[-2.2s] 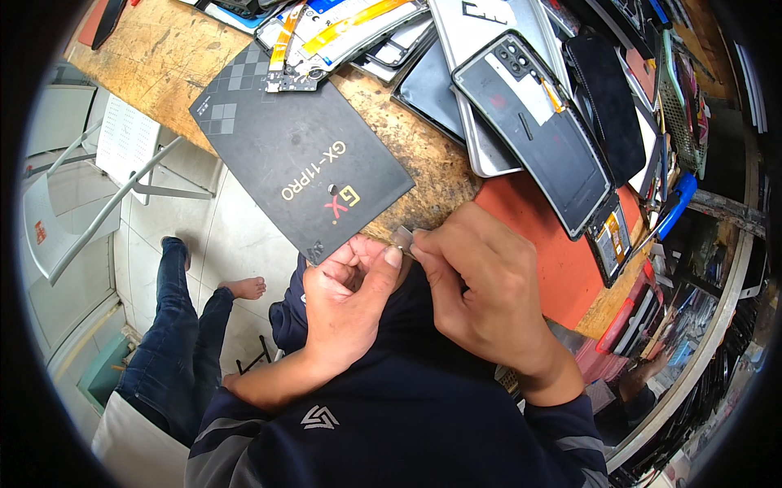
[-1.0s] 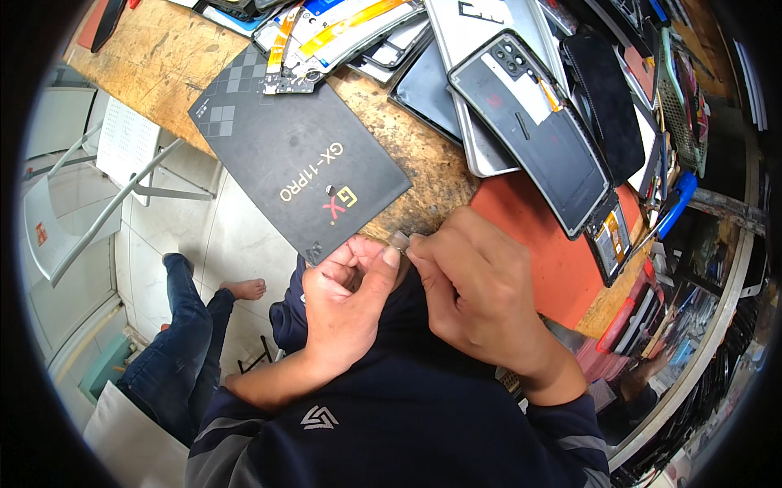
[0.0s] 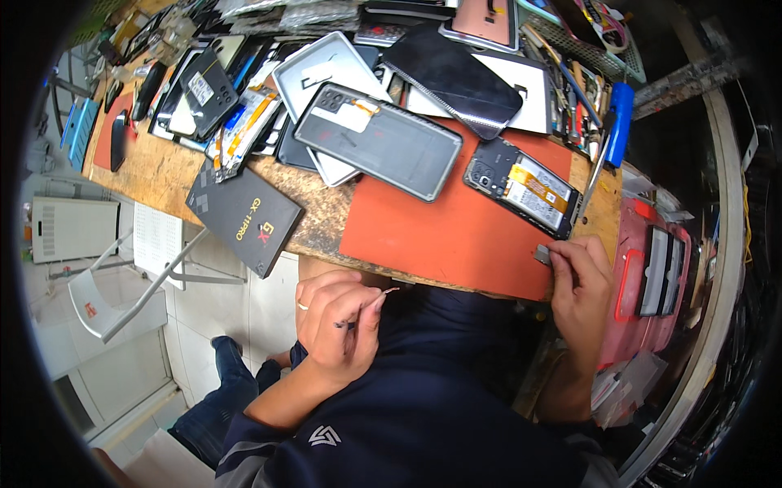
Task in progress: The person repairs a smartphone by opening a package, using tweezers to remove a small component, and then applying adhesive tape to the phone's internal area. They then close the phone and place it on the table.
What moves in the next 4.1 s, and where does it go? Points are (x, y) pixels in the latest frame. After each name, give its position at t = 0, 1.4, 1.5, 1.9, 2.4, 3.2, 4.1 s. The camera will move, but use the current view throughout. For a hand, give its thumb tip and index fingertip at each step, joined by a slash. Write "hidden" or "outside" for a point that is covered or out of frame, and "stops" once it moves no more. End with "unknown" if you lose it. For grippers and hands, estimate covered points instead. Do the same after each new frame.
tiny thin metal strip component: (390, 290) (492, 273) (501, 269) (525, 249) (468, 242) (445, 242) (445, 231)
dark gray phone back cover: (379, 139) (377, 142) (378, 139) (436, 254) (445, 257) (437, 264) (434, 264)
left hand: (379, 293)/(373, 291) (304, 168)/(320, 145) (309, 173)/(324, 154) (374, 298)/(387, 283) (402, 284)/(418, 266) (422, 239)/(431, 217) (411, 234)/(416, 219)
right hand: (557, 256)/(555, 248) (497, 282)/(503, 280) (507, 278)/(513, 278) (524, 257)/(531, 254) (480, 254)/(485, 245) (459, 256)/(465, 251) (454, 248)/(463, 241)

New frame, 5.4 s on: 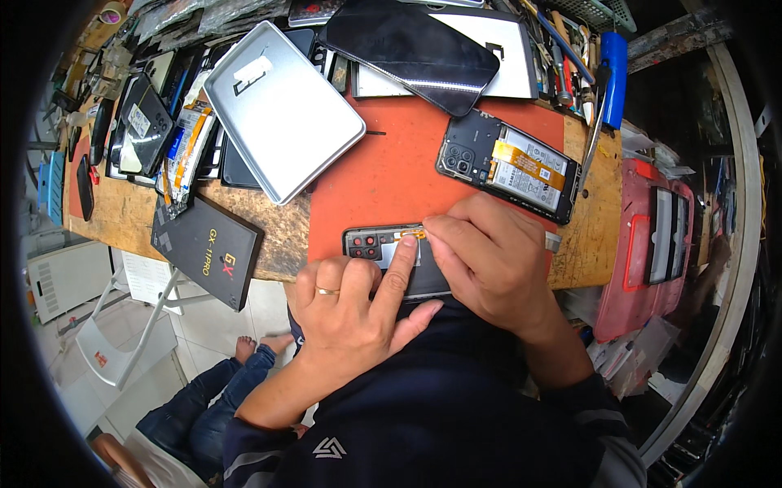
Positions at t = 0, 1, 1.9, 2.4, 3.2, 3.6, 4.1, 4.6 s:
tiny thin metal strip component: (417, 227) (413, 224) (415, 225) (410, 212) (402, 191) (403, 189) (407, 196) (414, 223)
right hand: (438, 241)/(437, 226) (435, 235)/(432, 219) (436, 229)/(435, 220) (416, 236)/(424, 224) (424, 193)/(418, 179) (425, 195)/(432, 194) (428, 207)/(428, 194) (445, 234)/(435, 220)

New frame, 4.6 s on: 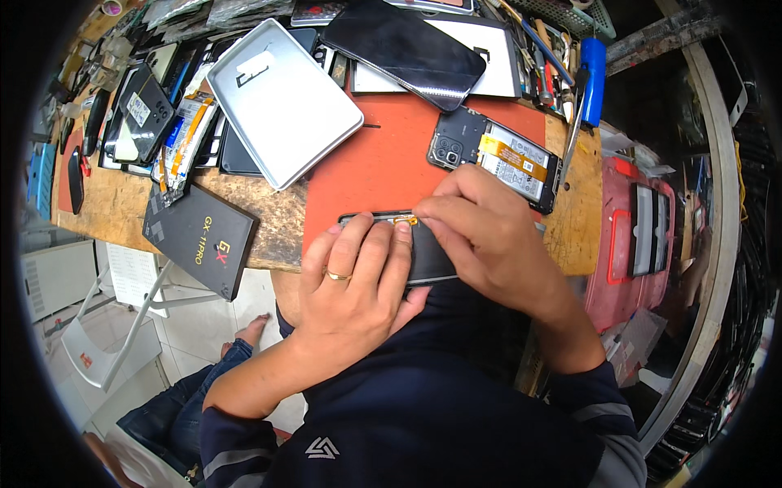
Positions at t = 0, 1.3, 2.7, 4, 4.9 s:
tiny thin metal strip component: (406, 212) (422, 215) (403, 217) (412, 221) (408, 216)
left hand: (415, 285)/(396, 232) (415, 287)/(393, 234) (405, 276)/(389, 231) (392, 228)/(393, 215) (386, 232)/(391, 214)
right hand: (435, 223)/(426, 209) (440, 212)/(440, 206) (428, 209)/(434, 207) (432, 228)/(428, 214) (428, 223)/(429, 210)

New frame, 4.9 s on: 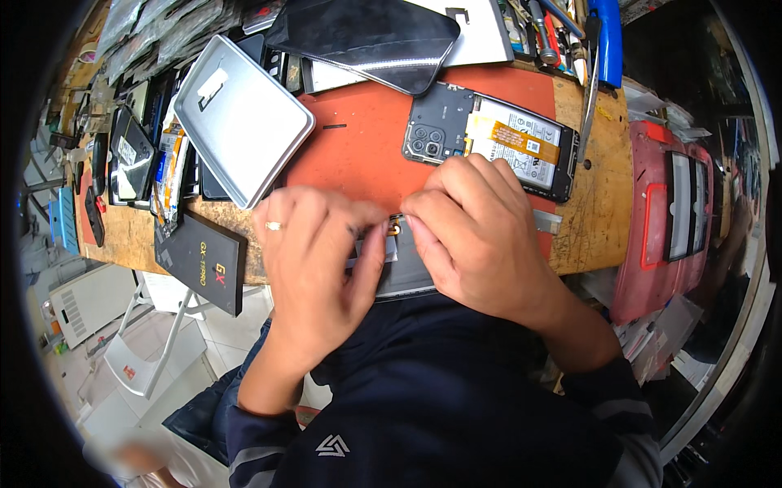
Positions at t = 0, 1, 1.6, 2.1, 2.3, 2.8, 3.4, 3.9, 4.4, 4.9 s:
left hand: (374, 236)/(374, 218) (371, 246)/(378, 223) (358, 232)/(376, 212) (358, 238)/(384, 210) (358, 233)/(380, 209) (364, 228)/(378, 212) (372, 227)/(377, 215) stops

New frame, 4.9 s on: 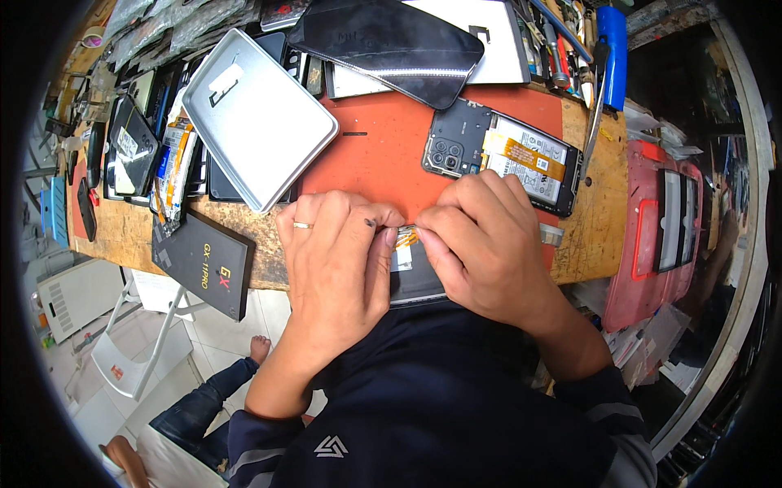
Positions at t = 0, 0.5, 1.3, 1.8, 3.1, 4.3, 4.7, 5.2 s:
small gray razor blade: (551, 235) (551, 235) (551, 235) (551, 235) (549, 228) (398, 330) hidden hidden
tiny thin metal strip component: (408, 226) (408, 228) hidden hidden (343, 262) (373, 303) (372, 290) (378, 293)
dark gray phone back cover: (407, 267) (409, 270) (436, 288) (424, 280) (407, 281) stops
left hand: (383, 236)/(393, 222) (381, 242)/(387, 228) (384, 255)/(386, 256) (385, 251)/(386, 248) (329, 268)/(335, 249) (361, 306)/(348, 282) (358, 287)/(346, 258) (376, 294)/(360, 272)
right hand: (431, 232)/(429, 223) (435, 234)/(428, 222) (435, 234)/(430, 220) (430, 234)/(435, 224) (556, 238)/(562, 225) (383, 316)/(382, 312) (394, 302)/(392, 288) (403, 295)/(399, 293)

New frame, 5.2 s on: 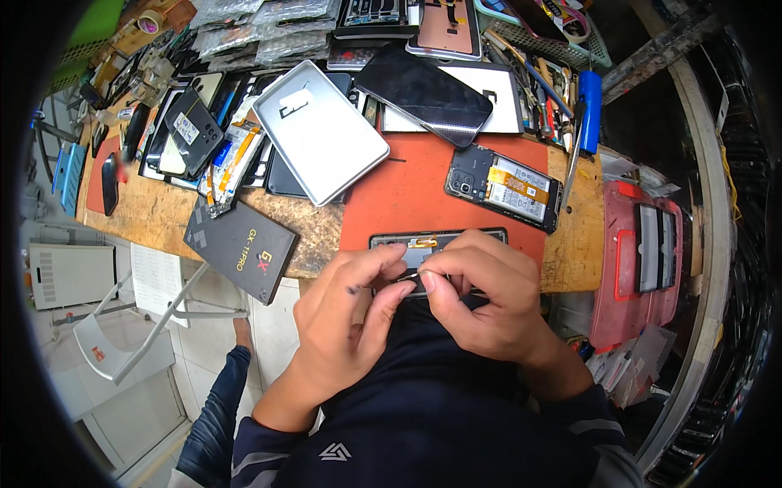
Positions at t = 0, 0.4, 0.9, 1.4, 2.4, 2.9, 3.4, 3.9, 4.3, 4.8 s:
tiny thin metal strip component: (409, 273) (408, 275) (397, 269) (399, 267) (397, 271) (394, 269) (395, 270) stops
left hand: (403, 282)/(401, 251) (399, 282)/(397, 270) (388, 278)/(386, 265) (389, 277)/(391, 260) (389, 281)/(391, 261) (384, 276)/(388, 261) (390, 279)/(388, 266) stops
right hand: (428, 278)/(428, 271) (424, 277)/(423, 268) (418, 274)/(415, 248) (416, 270)/(412, 244) (411, 272)/(413, 263) (410, 269)/(412, 261) (411, 268)/(412, 260) (414, 271)/(413, 260) stops

